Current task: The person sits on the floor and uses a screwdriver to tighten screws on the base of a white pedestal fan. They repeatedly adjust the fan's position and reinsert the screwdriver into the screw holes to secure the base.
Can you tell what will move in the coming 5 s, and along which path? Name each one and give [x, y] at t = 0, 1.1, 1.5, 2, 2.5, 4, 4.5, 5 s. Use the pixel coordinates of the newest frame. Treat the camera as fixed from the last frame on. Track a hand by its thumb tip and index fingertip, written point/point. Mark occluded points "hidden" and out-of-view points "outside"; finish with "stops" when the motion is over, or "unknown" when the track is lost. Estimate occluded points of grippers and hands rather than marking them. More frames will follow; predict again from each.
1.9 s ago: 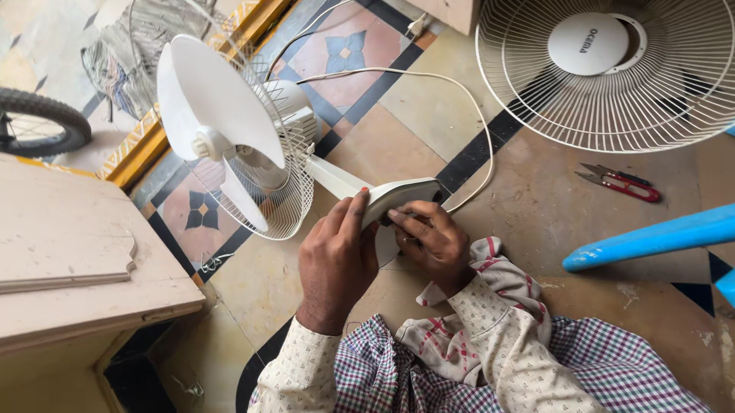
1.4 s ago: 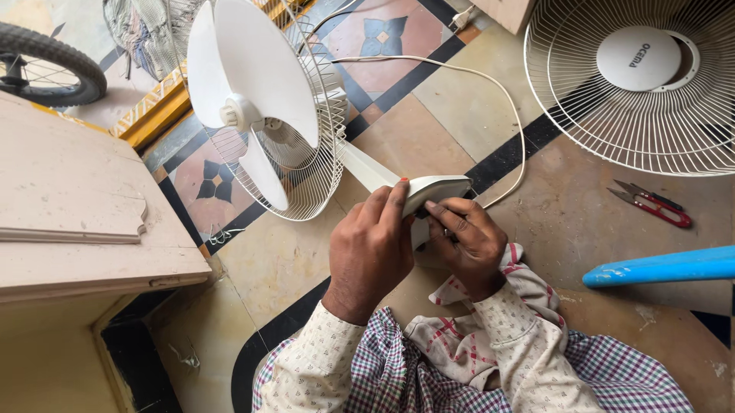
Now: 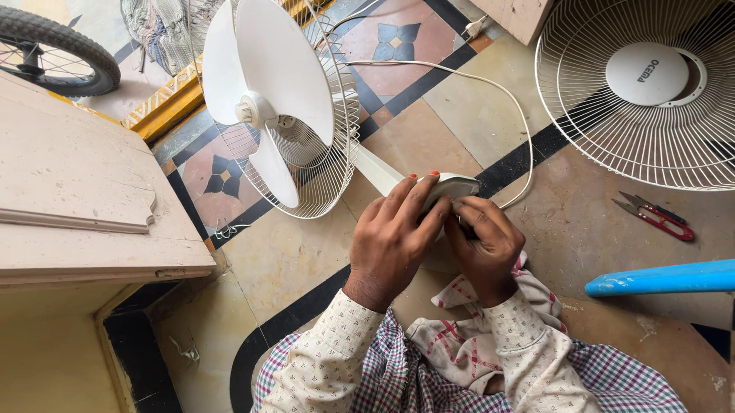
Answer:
white fan without front grille: [327, 141] [341, 148] [337, 160] [332, 166] [330, 165] stops
black-handled screwdriver: [464, 224] [511, 213] [496, 253] [490, 248] [486, 249] [483, 238] stops
right hand: [450, 211]/[456, 201] [510, 229]/[510, 195] [499, 267]/[505, 251] [497, 261]/[499, 250] [496, 266]/[489, 250] [482, 238]/[487, 244] [483, 247]/[486, 233] [478, 241]/[494, 236]

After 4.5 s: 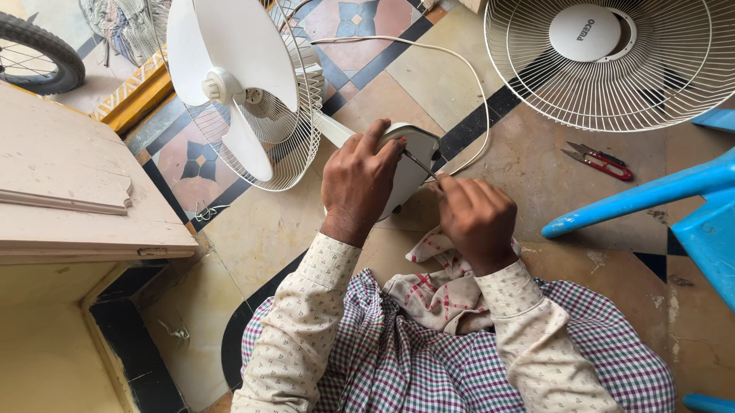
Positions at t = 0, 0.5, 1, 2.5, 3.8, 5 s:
left hand: [398, 153]/[394, 146] [397, 156]/[395, 148] [395, 153]/[392, 149] [395, 154]/[392, 150] [392, 151]/[383, 157] [391, 158]/[389, 151]

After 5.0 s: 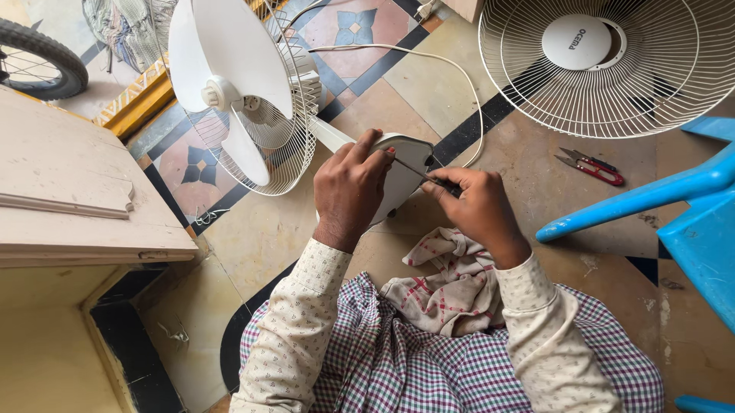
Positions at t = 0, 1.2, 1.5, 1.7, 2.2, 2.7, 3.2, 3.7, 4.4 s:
white fan without front grille: [288, 120] [286, 121] [285, 122] [285, 121] [280, 122] [288, 124] [287, 114] [290, 109] [303, 117]
black-handled screwdriver: [431, 179] [431, 175] [428, 177] [425, 179] [424, 178] [418, 153] [415, 143] [417, 139] [436, 180]
left hand: [387, 163]/[385, 157] [390, 170]/[387, 152] [391, 168]/[386, 150] [392, 168]/[387, 151] [388, 165]/[384, 149] [386, 176]/[370, 140] [382, 175]/[366, 139] [381, 173]/[369, 136] [393, 164]/[404, 148]
right hand: [427, 188]/[430, 175] [443, 180]/[430, 166] [439, 182]/[429, 167] [434, 183]/[426, 170] [435, 188]/[430, 176] [389, 168]/[395, 135] [387, 167]/[384, 135] [387, 164]/[387, 135] [436, 190]/[436, 171]

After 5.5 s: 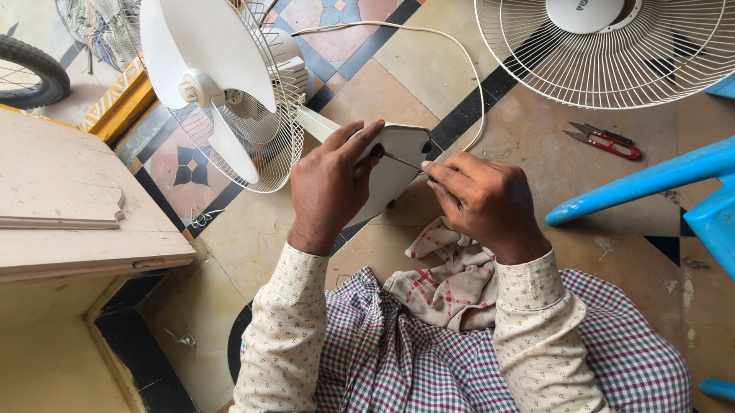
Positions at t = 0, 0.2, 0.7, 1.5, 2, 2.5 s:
white fan without front grille: [276, 115] [273, 114] [260, 115] stops
left hand: [377, 161]/[381, 120] [378, 161]/[380, 121] [370, 160]/[371, 122] [376, 158]/[381, 142] stops
right hand: [434, 185]/[425, 166] [432, 187]/[423, 167] [423, 177]/[417, 159] [416, 183]/[416, 166] [412, 188]/[423, 182] [411, 184]/[430, 172]

